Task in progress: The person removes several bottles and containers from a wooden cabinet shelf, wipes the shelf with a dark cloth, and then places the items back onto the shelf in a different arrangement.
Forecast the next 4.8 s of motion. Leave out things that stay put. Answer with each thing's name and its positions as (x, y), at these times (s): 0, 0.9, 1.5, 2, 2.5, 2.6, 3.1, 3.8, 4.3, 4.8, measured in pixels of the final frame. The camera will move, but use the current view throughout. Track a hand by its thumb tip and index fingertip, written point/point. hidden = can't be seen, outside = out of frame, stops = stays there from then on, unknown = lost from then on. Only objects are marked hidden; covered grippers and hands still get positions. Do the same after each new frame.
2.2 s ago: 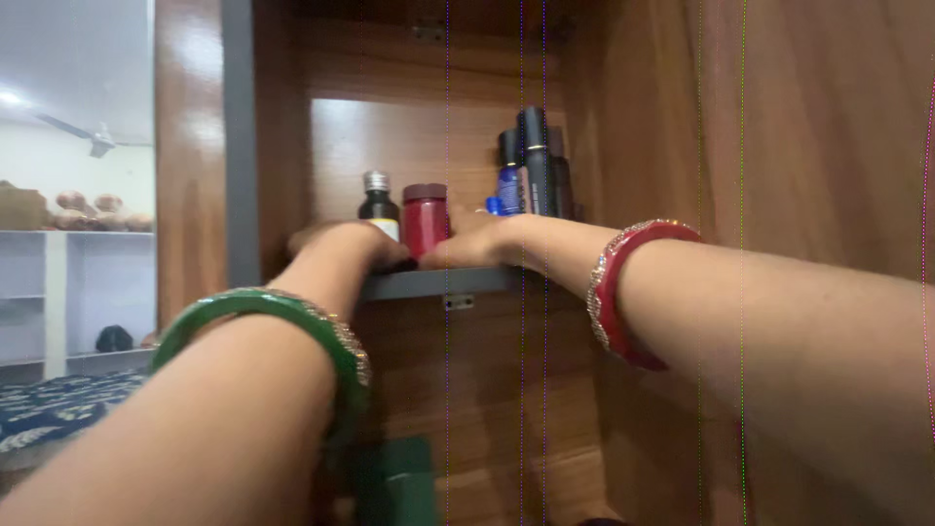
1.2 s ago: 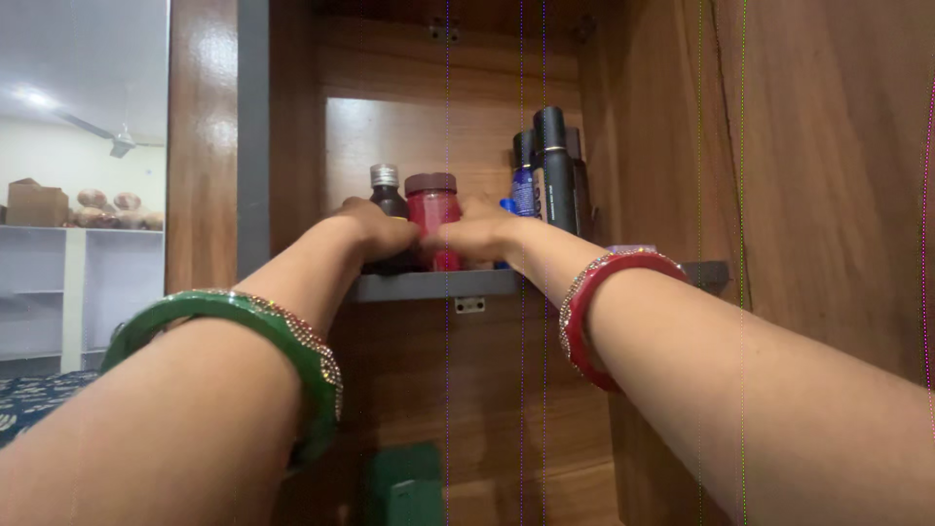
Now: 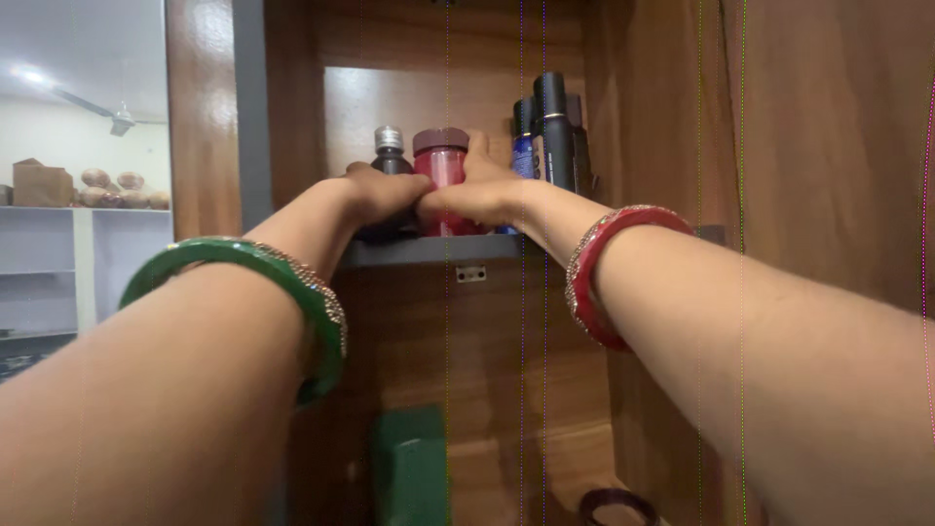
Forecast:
dark bottle with silver cap: (390, 172) (435, 377) outside outside outside outside outside stops
red jar: (441, 178) (496, 349) outside outside outside outside outside outside stops
dark cloth: (384, 229) outside outside outside outside outside outside outside (468, 407) (624, 404)
left hand: (435, 187)/(384, 192) (478, 382)/(413, 373) outside/(444, 510) outside outside/(410, 519) outside/(403, 518) outside/(393, 515) outside (504, 396)/(421, 355) (496, 245)/(440, 197)
right hand: (427, 217)/(475, 153) (477, 414)/(525, 268) outside/(568, 453) outside/(542, 476) outside/(570, 489) outside/(571, 486) outside/(570, 491) outside/(591, 455) (531, 383)/(508, 345) (642, 333)/(674, 322)

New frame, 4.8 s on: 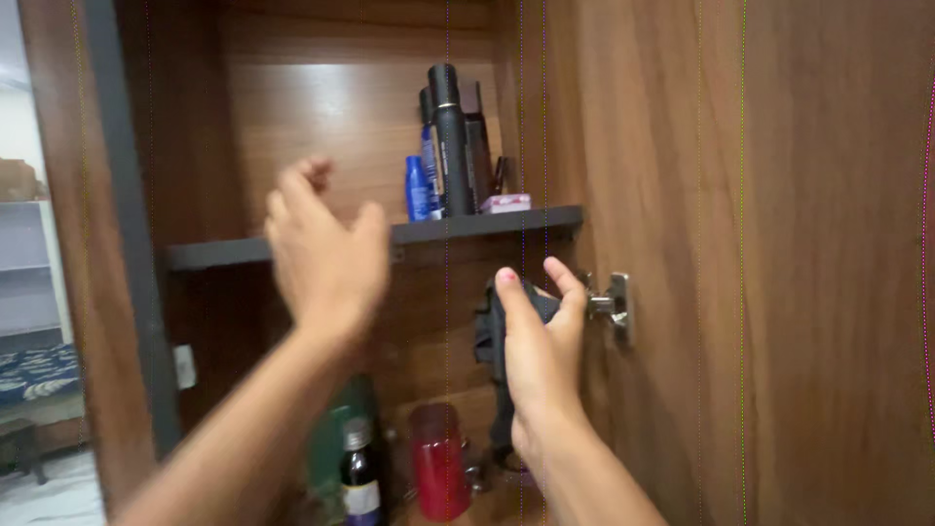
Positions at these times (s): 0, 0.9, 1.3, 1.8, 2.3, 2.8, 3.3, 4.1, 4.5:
dark cloth: (500, 336) (473, 329) (478, 328) (495, 332) (493, 336) (488, 336) (472, 333) (477, 399) (498, 416)
small blue bottle: (416, 190) (416, 190) (416, 190) (416, 190) (416, 190) (424, 180) (435, 171) (344, 415) (352, 487)
left hand: (374, 204)/(317, 160) (432, 214)/(409, 228) (433, 218)/(405, 214) (449, 209)/(395, 200) (438, 208)/(410, 226) (442, 195)/(418, 217) (457, 192)/(426, 216) (358, 454)/(337, 431) outside/(347, 502)
right hand: (507, 274)/(545, 263) (468, 283)/(541, 251) (468, 285)/(542, 251) (482, 289)/(558, 259) (484, 295)/(558, 264) (482, 294)/(555, 261) (462, 288)/(535, 255) (445, 369)/(475, 312) (462, 395)/(489, 329)

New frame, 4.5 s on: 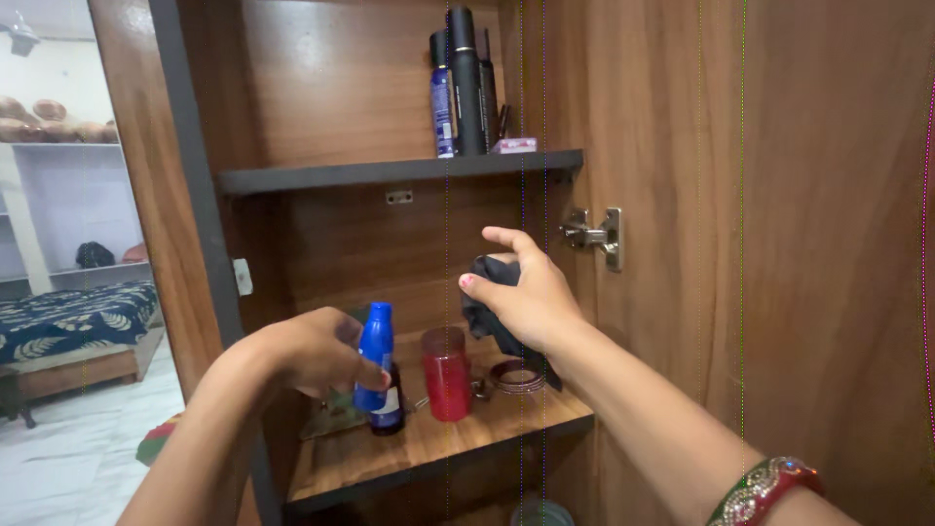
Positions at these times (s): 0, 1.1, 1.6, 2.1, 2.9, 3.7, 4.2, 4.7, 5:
dark cloth: (494, 300) (477, 336) (493, 384) (489, 386) (506, 329) (517, 277) stops
small blue bottle: (375, 357) (412, 402) (423, 399) (425, 397) (425, 377) stops
left hand: (382, 384)/(370, 372) (421, 431)/(408, 416) (443, 424)/(422, 413) (423, 421)/(405, 432) (444, 275)/(428, 282) (467, 122)/(422, 133) (476, 138)/(445, 143) (470, 138)/(448, 145) (467, 133)/(435, 136)
right hand: (467, 280)/(487, 234) (456, 338)/(464, 303) (475, 378)/(503, 342) (475, 386)/(500, 350) (493, 303)/(524, 283) (511, 228)/(540, 221) stops

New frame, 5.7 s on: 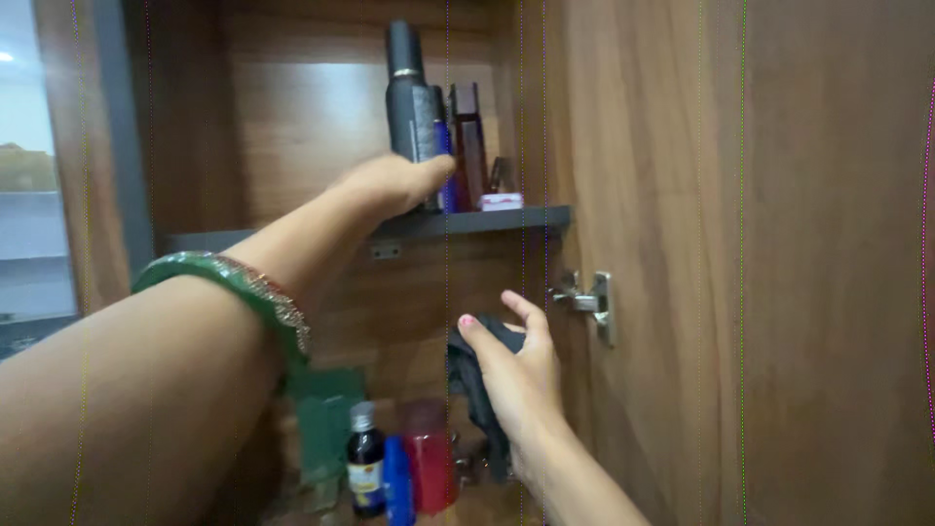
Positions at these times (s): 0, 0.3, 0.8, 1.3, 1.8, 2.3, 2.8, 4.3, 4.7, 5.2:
dark cloth: (476, 373) (452, 375) (410, 400) (400, 420) (412, 428) (417, 432) (456, 387) (521, 340) (520, 344) (528, 389)
black spray can: (412, 117) (371, 152) (316, 376) (293, 456) (307, 455) (305, 447) stops
small pink box: (501, 202) (501, 202) (501, 202) (501, 202) (501, 202) (501, 202) (501, 202) (522, 196) (516, 194) (484, 407)
left hand: (454, 166)/(420, 184) (408, 223)/(382, 245) (334, 457)/(286, 435) outside/(260, 523) (333, 518)/(288, 519) (330, 501)/(261, 483) (323, 315)/(322, 301) (522, 196)/(483, 187) (521, 204)/(487, 200) (479, 424)/(450, 408)
right hand: (462, 320)/(504, 294) (434, 319)/(477, 291) (378, 392)/(400, 345) (369, 411)/(387, 362) (383, 425)/(399, 373) (391, 429)/(406, 375) (432, 366)/(456, 316) (509, 288)/(545, 264) (511, 301)/(552, 270) (512, 352)/(531, 320)

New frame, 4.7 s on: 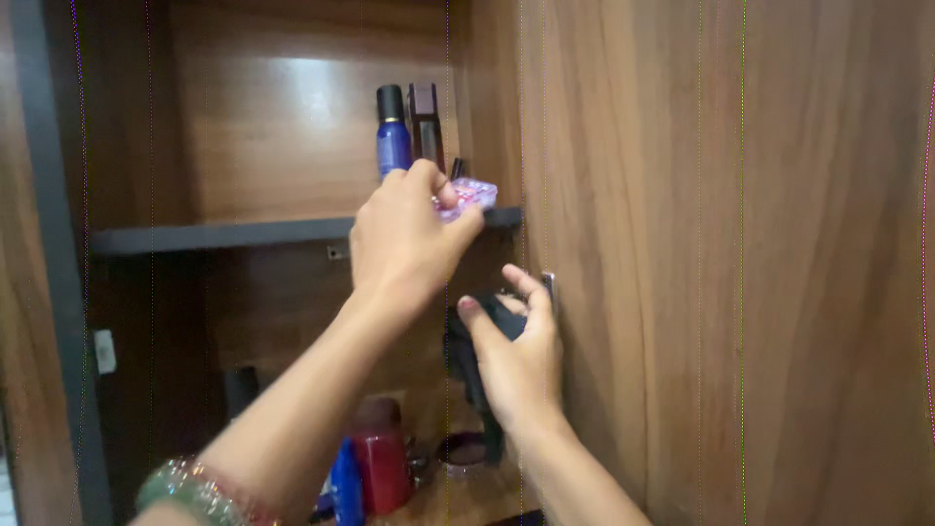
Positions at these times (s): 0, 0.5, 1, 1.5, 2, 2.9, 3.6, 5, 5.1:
dark cloth: (473, 348) (482, 392) (483, 407) (484, 415) (487, 413) (473, 314) (468, 327) (472, 305) (470, 308)
small pink box: (467, 197) (441, 407) (455, 484) (457, 494) (465, 497) hidden hidden (442, 485) (442, 485)
blue spray can with black cap: (393, 139) (393, 139) (393, 139) (393, 139) (393, 139) (393, 139) (386, 144) (392, 101) (383, 104)
left hand: (473, 207)/(439, 203) (432, 429)/(404, 413) (451, 511)/(429, 474) (447, 525)/(430, 492) (453, 499)/(443, 469) (418, 195)/(393, 190) (410, 202)/(382, 196) (430, 145)/(407, 168) (416, 142)/(385, 171)
right hand: (464, 304)/(506, 273) (466, 355)/(486, 323) (468, 374)/(489, 340) (470, 388)/(491, 353) (474, 386)/(494, 351) (464, 255)/(490, 238) (460, 280)/(491, 252) (462, 247)/(493, 215) (456, 250)/(486, 218)

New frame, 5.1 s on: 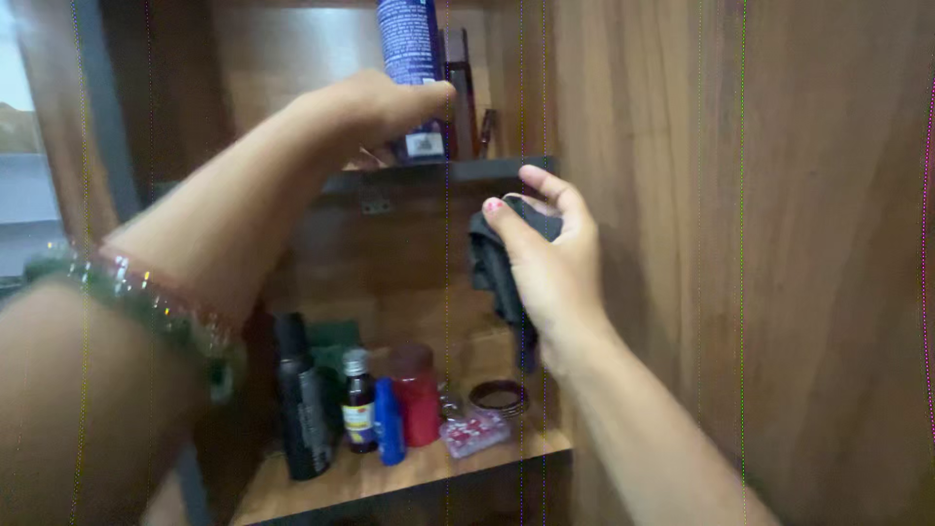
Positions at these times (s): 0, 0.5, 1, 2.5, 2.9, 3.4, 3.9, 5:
dark cloth: (503, 260) (440, 321) (429, 342) (432, 307) (460, 231) (470, 97) (423, 129) (424, 138)
blue spray can with black cap: (413, 61) (332, 309) (330, 400) (329, 407) (329, 407) hidden hidden hidden
left hand: (447, 99)/(416, 131) (368, 360)/(345, 377) (344, 466)/(323, 448) (403, 268)/(389, 290) (470, 171)/(461, 151) (394, 102)/(355, 81) (434, 102)/(429, 136) (441, 125)/(442, 131)
right hand: (490, 202)/(518, 172) (410, 275)/(443, 229) (404, 326)/(425, 276) (421, 254)/(448, 219) (496, 177)/(497, 166) (479, 106)/(487, 73) (433, 125)/(446, 123) (417, 129)/(434, 130)

